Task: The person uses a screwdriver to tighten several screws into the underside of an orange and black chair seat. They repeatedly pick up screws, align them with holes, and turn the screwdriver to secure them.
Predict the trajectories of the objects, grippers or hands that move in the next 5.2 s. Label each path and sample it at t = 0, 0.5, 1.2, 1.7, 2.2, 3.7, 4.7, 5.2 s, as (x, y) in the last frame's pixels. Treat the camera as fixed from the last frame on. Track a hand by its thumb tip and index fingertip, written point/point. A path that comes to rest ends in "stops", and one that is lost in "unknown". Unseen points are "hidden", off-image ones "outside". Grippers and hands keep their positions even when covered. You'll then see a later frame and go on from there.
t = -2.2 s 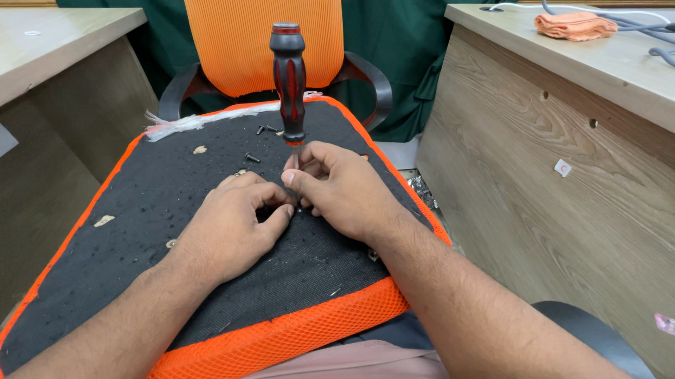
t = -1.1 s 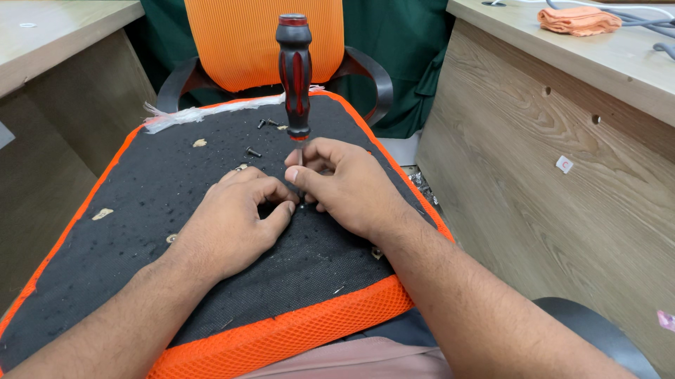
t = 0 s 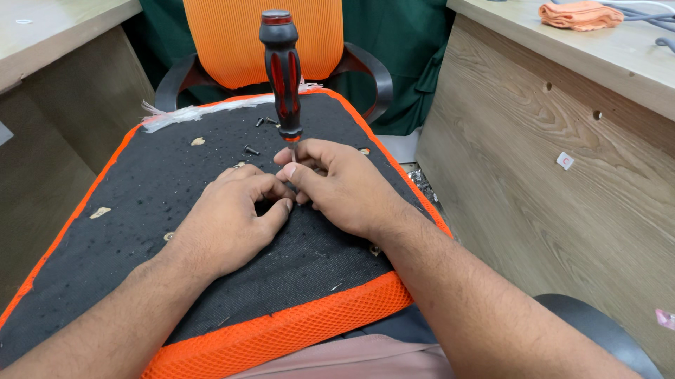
red and black screwdriver: (285, 84) (300, 81) (301, 78) (328, 71) (325, 62) (244, 81) (233, 88) (206, 90)
orange and black chair seat: (227, 219) (227, 219) (227, 219) (243, 208) (245, 217) (257, 216) (264, 216) (264, 216)
black screw: hidden hidden hidden hidden (215, 207) hidden (183, 203) (188, 221)
left hand: (287, 208)/(288, 202) (281, 204)/(278, 202) (235, 207)/(237, 196) (202, 214)/(208, 206) (211, 211)/(229, 206) (184, 218)/(188, 216) (194, 223)/(198, 197) (202, 231)/(208, 217)
right hand: (286, 168)/(281, 163) (292, 168)/(290, 167) (306, 165)/(303, 160) (319, 157)/(322, 156) (314, 138)/(316, 137) (247, 168)/(248, 164) (241, 179)/(244, 170) (214, 184)/(217, 173)

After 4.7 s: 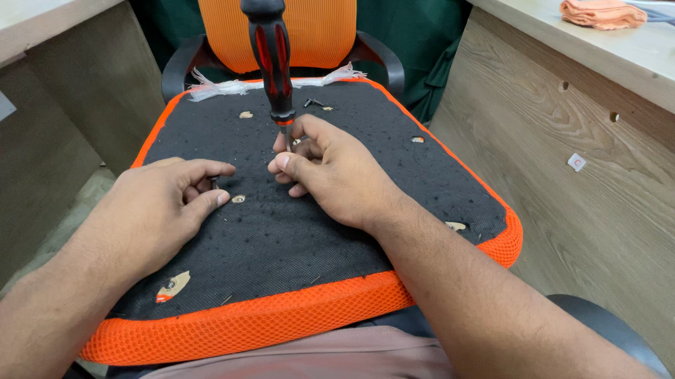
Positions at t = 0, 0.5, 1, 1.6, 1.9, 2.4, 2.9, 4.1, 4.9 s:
red and black screwdriver: (274, 67) (250, 69) (254, 71) (274, 68) (276, 65) (272, 64) (276, 68) (271, 64) (220, 37)
black screw: (214, 181) (221, 199) (215, 196) (213, 183) (209, 184) (219, 183) (231, 185) (228, 185) (226, 173)
left hand: (225, 201)/(228, 176) (236, 209)/(239, 196) (234, 210)/(233, 204) (232, 202)/(231, 174) (219, 206)/(224, 182) (237, 198)/(232, 188) (247, 199)/(232, 202) (250, 198)/(230, 199) (249, 183)/(232, 193)
right hand: (277, 160)/(278, 151) (252, 163)/(253, 153) (244, 155)/(240, 147) (254, 147)/(252, 142) (256, 148)/(253, 141) (256, 148)/(252, 141) (252, 149)/(248, 140) (246, 152)/(243, 141) (211, 138)/(214, 129)

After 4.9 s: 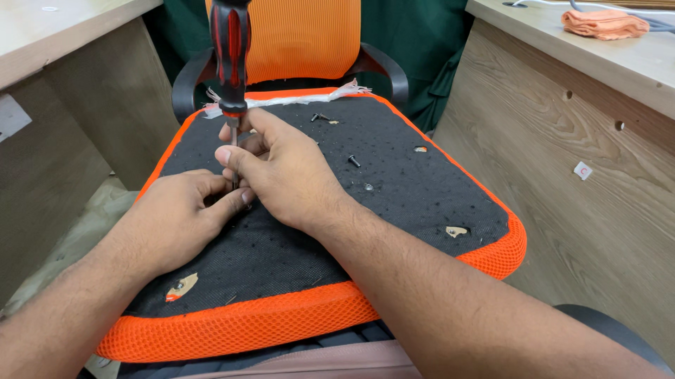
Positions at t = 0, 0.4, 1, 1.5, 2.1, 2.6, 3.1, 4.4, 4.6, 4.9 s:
red and black screwdriver: (231, 60) (213, 58) (220, 59) (222, 64) (204, 70) (243, 64) (241, 67) (237, 68) stops
black screw: (235, 184) (236, 183) (242, 185) (244, 190) (245, 201) stops
left hand: (256, 193)/(240, 203) (252, 195)/(241, 199) (254, 198)/(243, 201) (253, 204)/(234, 206) (244, 211)/(238, 194) (241, 207)/(240, 185) stops
right hand: (222, 152)/(224, 143) (216, 150)/(222, 144) (225, 158)/(234, 145) (230, 163)/(241, 155) (226, 163)/(235, 161) (231, 166)/(245, 152) (238, 165)/(245, 154) (238, 159)/(231, 145) (236, 163)/(238, 154) (238, 164)/(241, 155)

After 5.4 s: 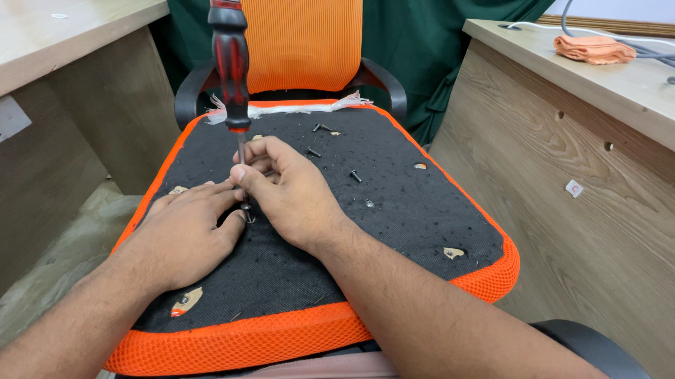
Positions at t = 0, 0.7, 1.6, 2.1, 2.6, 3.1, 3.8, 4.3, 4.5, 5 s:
red and black screwdriver: (233, 78) (234, 81) (266, 84) (256, 83) (248, 82) (247, 83) (214, 86) (241, 82) (240, 83) (257, 85)
left hand: (242, 215)/(241, 193) (242, 212)/(239, 197) (240, 213)/(239, 191) (241, 215)/(239, 196) (243, 214)/(243, 191) (241, 214)/(242, 193) (243, 215)/(242, 191) (241, 221)/(246, 189) (244, 226)/(244, 190) (255, 231)/(246, 189)

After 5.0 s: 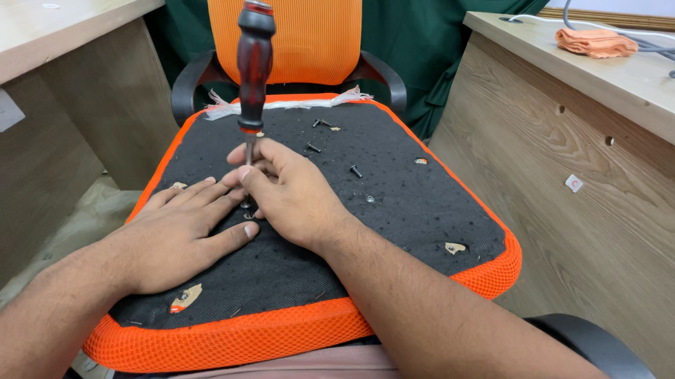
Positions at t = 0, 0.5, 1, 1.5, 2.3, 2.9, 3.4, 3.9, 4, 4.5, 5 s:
red and black screwdriver: (253, 81) (233, 79) (239, 82) (244, 81) (241, 81) (245, 82) (249, 86) (252, 85) (254, 85) (241, 83) (244, 84)

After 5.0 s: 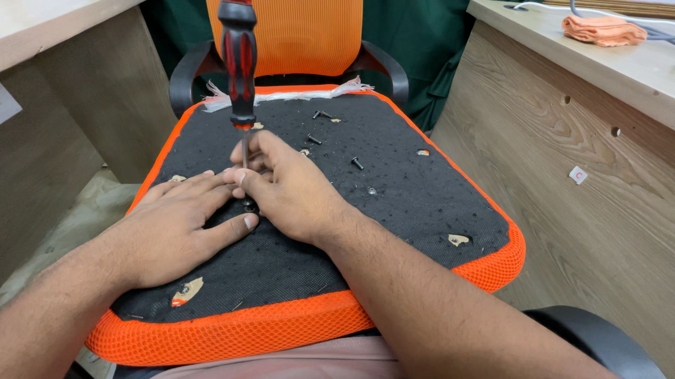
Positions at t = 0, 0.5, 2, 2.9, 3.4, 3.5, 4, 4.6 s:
red and black screwdriver: (241, 74) (239, 73) (294, 111) (288, 142) (296, 120) (297, 120) (293, 123) (273, 144)
long silver screw: hidden hidden (297, 162) (297, 162) (290, 167) (289, 168) (281, 169) (222, 237)
left hand: (245, 223)/(240, 181) (247, 223)/(241, 182) (223, 257)/(231, 207) (284, 189)/(270, 151) (299, 176)/(291, 159) (297, 175)/(291, 161) (270, 167)/(278, 157) (236, 223)/(230, 230)
right hand: (236, 171)/(237, 160) (234, 171)/(238, 163) (336, 130)/(342, 136) (328, 151)/(332, 153) (336, 136)/(336, 146) (336, 137)/(336, 146) (334, 139)/(334, 150) (314, 156)/(320, 164)

